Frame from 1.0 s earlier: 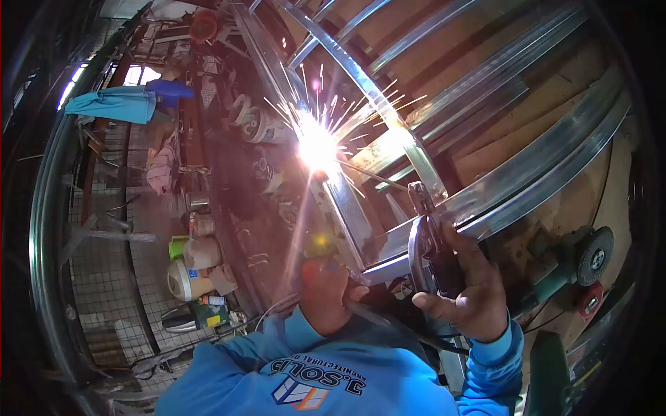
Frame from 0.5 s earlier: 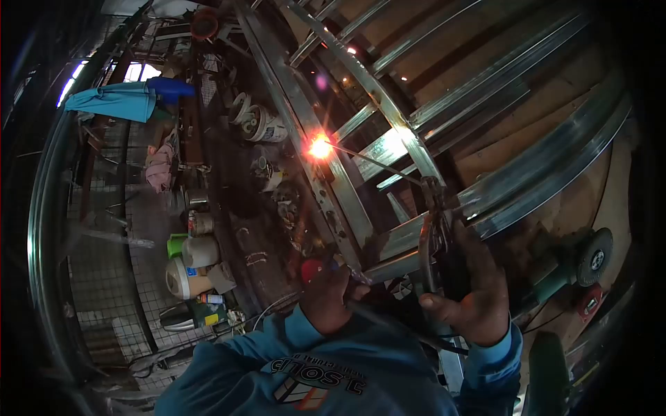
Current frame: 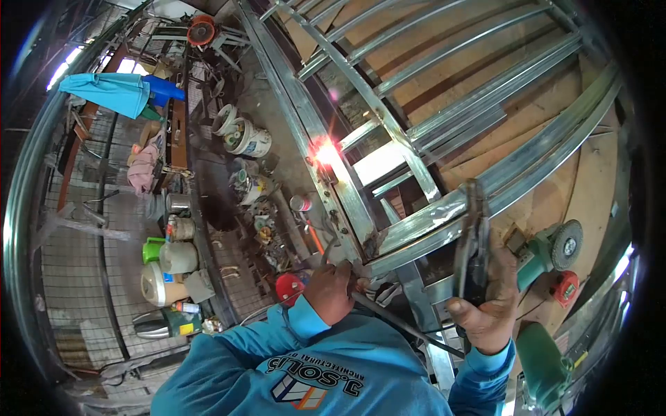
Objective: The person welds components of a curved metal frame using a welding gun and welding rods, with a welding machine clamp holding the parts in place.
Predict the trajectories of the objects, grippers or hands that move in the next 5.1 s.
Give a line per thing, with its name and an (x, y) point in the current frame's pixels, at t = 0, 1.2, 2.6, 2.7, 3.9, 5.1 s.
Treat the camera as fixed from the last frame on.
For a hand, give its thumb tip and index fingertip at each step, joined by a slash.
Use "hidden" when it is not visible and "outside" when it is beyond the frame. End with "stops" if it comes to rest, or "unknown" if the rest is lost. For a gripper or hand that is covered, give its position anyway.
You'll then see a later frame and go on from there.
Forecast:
black welding electrode holder with rod and cable: (473, 248) outside (471, 407) (472, 407) hidden (460, 244)
left hand: (365, 285)/(351, 269) (357, 322)/(368, 311) outside outside (345, 282)/(346, 274) (370, 281)/(367, 258)
right hand: (448, 311)/(490, 231) outside (467, 403)/(471, 405) (467, 403)/(471, 405) unknown

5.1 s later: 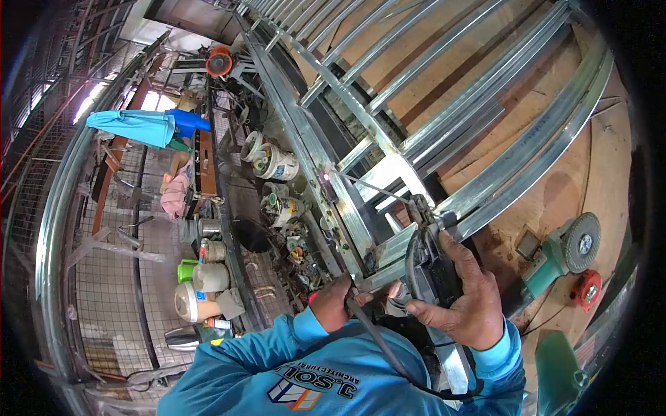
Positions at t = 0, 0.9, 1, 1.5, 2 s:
black welding electrode holder with rod and cable: (435, 260) (415, 234) (413, 234) (413, 230) (410, 230)
left hand: (368, 297)/(366, 275) (363, 293)/(360, 287) stops
right hand: (408, 315)/(448, 236) (392, 286)/(422, 214) (390, 284)/(420, 215) (389, 277)/(421, 214) (386, 277)/(418, 212)

